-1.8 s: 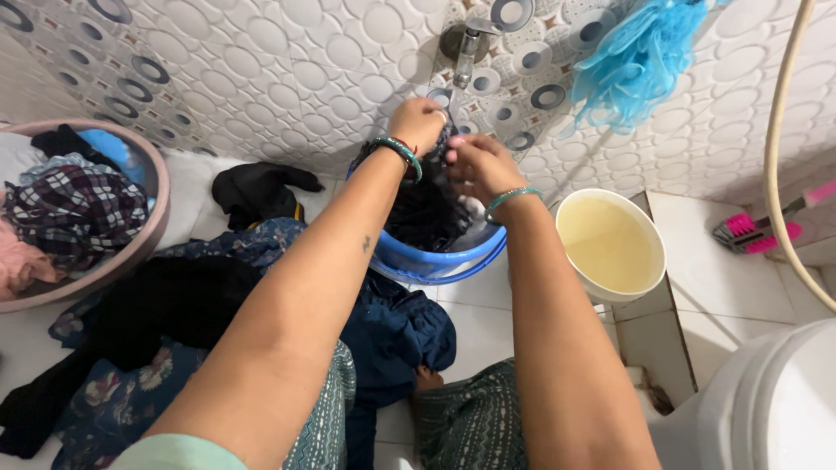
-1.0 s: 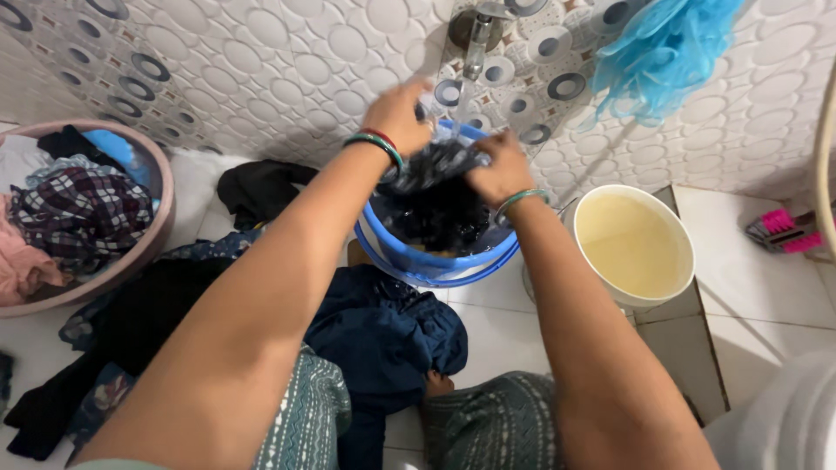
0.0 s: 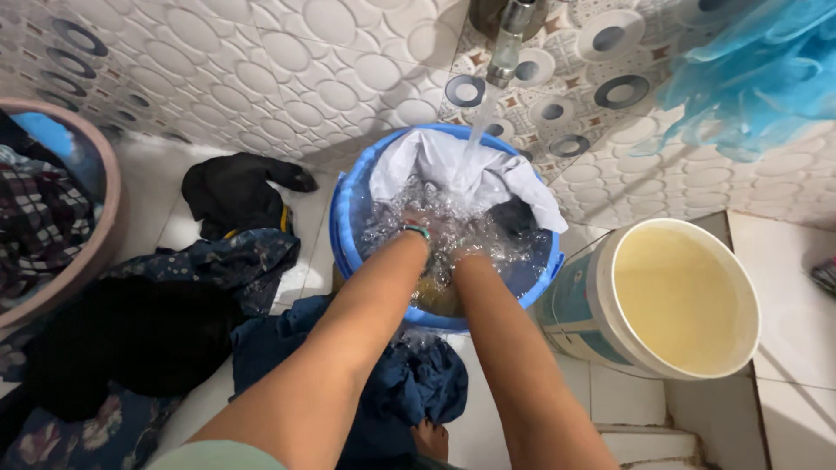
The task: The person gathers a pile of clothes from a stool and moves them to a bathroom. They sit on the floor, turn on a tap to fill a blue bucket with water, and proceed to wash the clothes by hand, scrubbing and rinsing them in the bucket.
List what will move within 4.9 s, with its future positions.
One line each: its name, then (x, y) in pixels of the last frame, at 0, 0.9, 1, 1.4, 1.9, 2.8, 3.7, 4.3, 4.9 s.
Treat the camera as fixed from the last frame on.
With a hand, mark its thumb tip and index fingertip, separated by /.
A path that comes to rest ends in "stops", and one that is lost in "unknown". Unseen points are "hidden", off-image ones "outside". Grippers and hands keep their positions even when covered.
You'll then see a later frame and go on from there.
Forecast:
black shorts with grey patterned waistband: (441, 238) (451, 251) (450, 256) (443, 259) (452, 234) (432, 226) (429, 251) (427, 240) (457, 154)
left hand: (431, 229)/(435, 217) (421, 213)/(430, 170) (421, 217)/(427, 180) (420, 227)/(417, 202) (347, 125)/(337, 105) (418, 215)/(412, 205) (415, 235)/(415, 230) (414, 226)/(419, 224) outside/(332, 1)
right hand: (450, 246)/(443, 230) (473, 236)/(507, 196) (476, 237)/(503, 206) (472, 257)/(490, 223) (521, 227)/(539, 197) (452, 251)/(455, 206) (428, 247)/(433, 228) (434, 279)/(429, 263) (594, 116)/(577, 91)

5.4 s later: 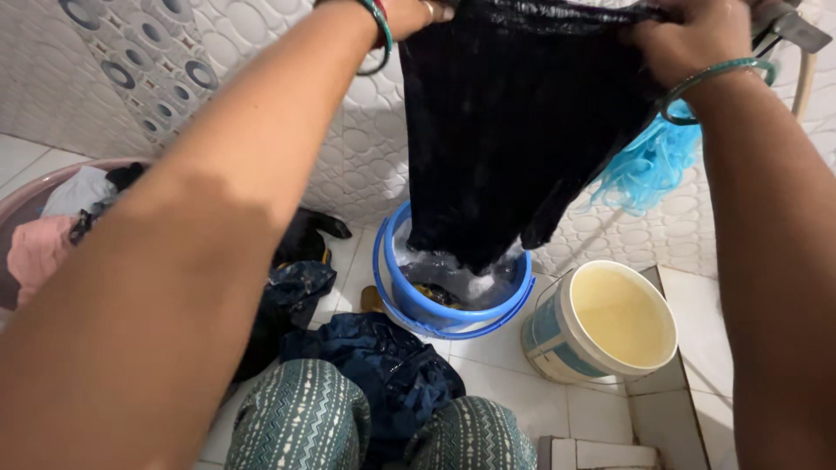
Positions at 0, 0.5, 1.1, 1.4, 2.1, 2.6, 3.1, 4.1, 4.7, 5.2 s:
black shorts with grey patterned waistband: (509, 124) (489, 195) (454, 258) (453, 282) (480, 246) (523, 153) (506, 216) (603, 277) (597, 318) (589, 309)
left hand: (456, 24)/(436, 10) (527, 132)/(517, 118) (438, 276)/(453, 231) (439, 279)/(446, 247) (447, 291)/(443, 242) (477, 224)/(464, 194) (459, 178)/(457, 155) (614, 235)/(603, 206) (615, 282)/(595, 261) (604, 269)/(601, 267)
right hand: (638, 36)/(636, 11) (501, 153)/(522, 112) (459, 272)/(460, 246) (458, 273)/(456, 257) (503, 218)/(499, 208) (596, 88)/(600, 81) (567, 236)/(578, 226) (618, 248)/(635, 223) (617, 284)/(636, 289) (615, 282)/(627, 284)

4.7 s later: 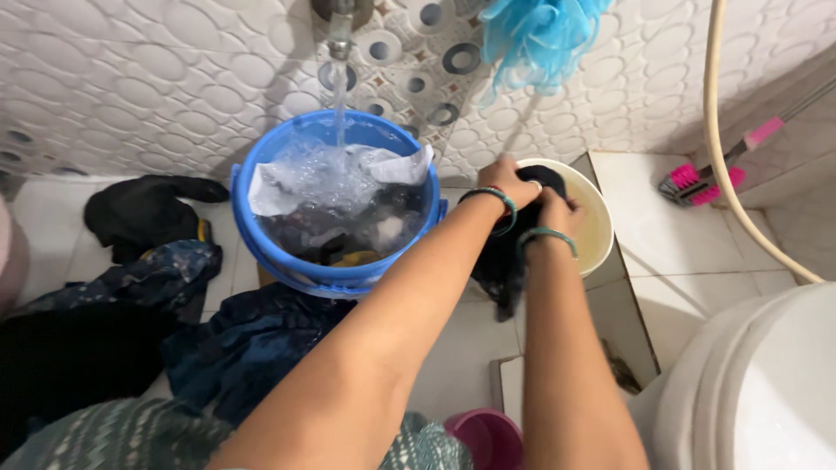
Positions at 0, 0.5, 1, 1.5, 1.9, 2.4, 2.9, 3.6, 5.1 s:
black shorts with grey patterned waistband: (516, 242) (510, 230) (483, 237) (474, 247) (464, 242) stops
mustard yellow and black garment: (350, 257) (350, 257) (350, 257) (350, 257) (350, 257) (338, 247) (322, 200) (308, 211) hidden
left hand: (539, 187)/(515, 166) (527, 174)/(524, 172) (489, 262)/(509, 193) (484, 231)/(499, 195) (331, 198)/(332, 192) (316, 226)/(317, 213) (326, 153)/(317, 140) (346, 73)/(352, 83) (322, 188)/(325, 181)
right hand: (542, 188)/(565, 189) (541, 186)/(555, 185) (517, 192)/(539, 181) (501, 175)/(512, 176) (352, 218)/(362, 208) (336, 247)/(351, 246) (365, 135)/(387, 132) (341, 156)/(349, 136) (374, 215)/(379, 206)

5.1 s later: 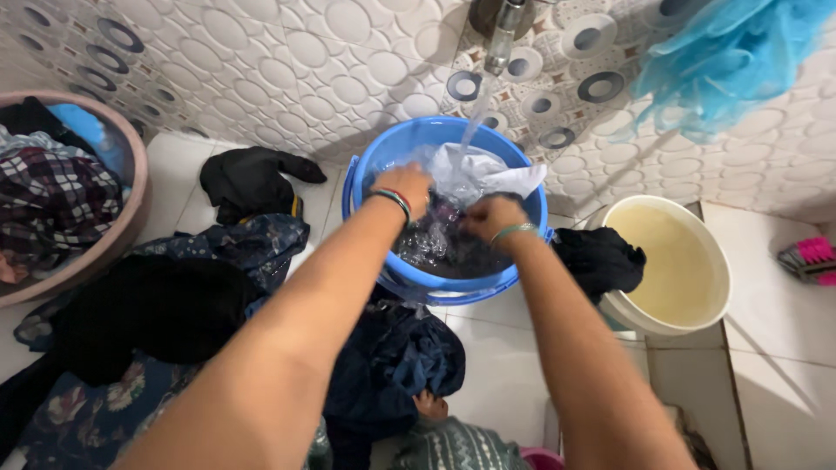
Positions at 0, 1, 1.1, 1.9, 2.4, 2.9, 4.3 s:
small navy garment with pink floral print: (448, 219) (490, 193) (509, 199) (625, 270) (653, 285) (624, 264) (624, 264)
left hand: (422, 193)/(424, 187) (491, 105)/(482, 92) (522, 111)/(514, 95) (599, 240)/(602, 220) (571, 231)/(577, 227) (429, 249)/(425, 217) (437, 232)/(434, 218)
right hand: (465, 229)/(470, 221) (537, 154)/(557, 141) (544, 151)/(553, 138) (654, 270)/(659, 252) (593, 225)/(610, 209) (453, 259)/(469, 244) (452, 263)/(460, 234)

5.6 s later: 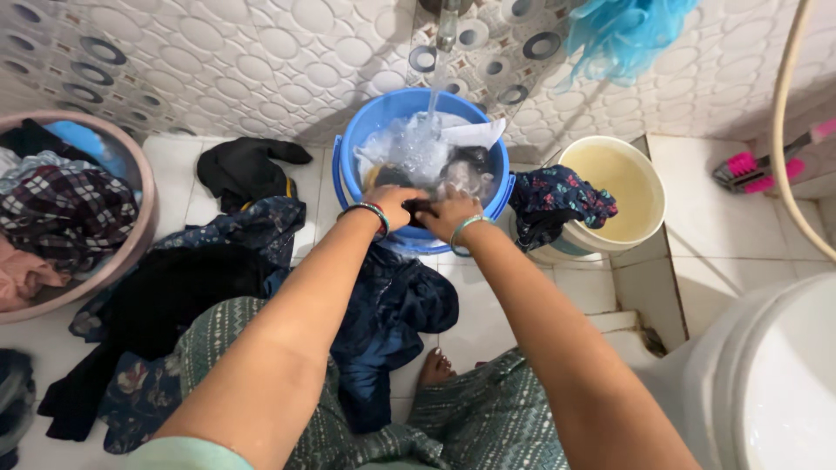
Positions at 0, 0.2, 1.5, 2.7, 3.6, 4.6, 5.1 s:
mustard yellow and black garment: (418, 205) (436, 199) (439, 101) (419, 211) (430, 58) (419, 192) (420, 166)
left hand: (407, 214)/(428, 194) (423, 193)/(437, 166) (451, 80)/(436, 35) (406, 221)/(406, 210) (468, 24)/outside (407, 185)/(408, 162) (425, 177)/(420, 151)
right hand: (421, 218)/(426, 208) (428, 166)/(430, 161) (443, 103)/(461, 82) (425, 218)/(430, 205) outside (417, 204)/(425, 163) (425, 185)/(432, 149)

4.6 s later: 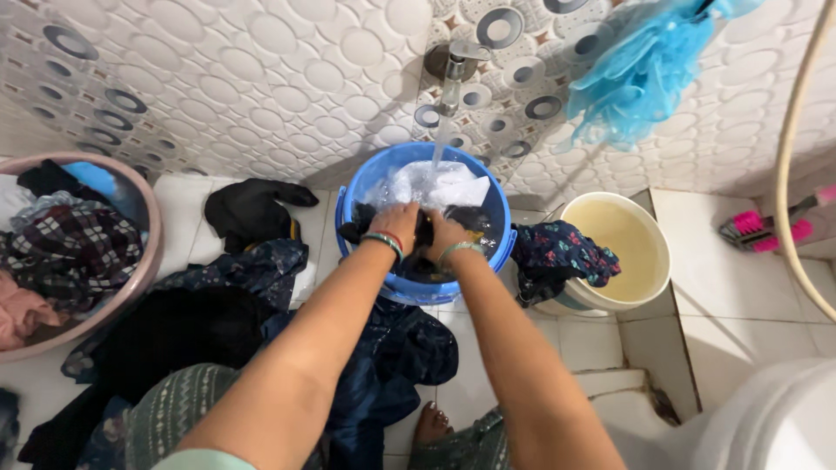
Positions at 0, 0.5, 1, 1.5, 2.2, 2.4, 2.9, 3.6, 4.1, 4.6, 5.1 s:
mustard yellow and black garment: (421, 245) (423, 222) (496, 165) (567, 211) (581, 207) (581, 207) (567, 212) (583, 209) (572, 209) stops
small navy garment with pink floral print: (566, 252) (566, 252) (566, 252) (566, 252) (587, 238) (586, 239) (577, 247) stops
small plain black garment: (468, 217) (468, 217) (468, 217) (468, 217) (468, 217) (468, 217) (468, 217) (468, 217) (440, 235) (452, 207) (466, 172)
left hand: (410, 233)/(412, 210) (428, 228)/(424, 202) (490, 203)/(465, 137) (535, 251)/(557, 216) (537, 263)/(568, 233) (527, 248)/(557, 228) (421, 219)/(426, 202) (422, 216)/(430, 202) (428, 250)/(435, 231) (421, 217)/(421, 192) (396, 124)/(406, 115)
right hand: (419, 253)/(428, 212) (428, 235)/(436, 199) (529, 139)/(526, 113) (603, 250)/(617, 222) (563, 264)/(584, 216) (566, 265)/(591, 217) (562, 199)/(574, 182) (545, 198)/(561, 188) (441, 243)/(446, 215) (456, 161)/(456, 166) (515, 103)/(514, 105)

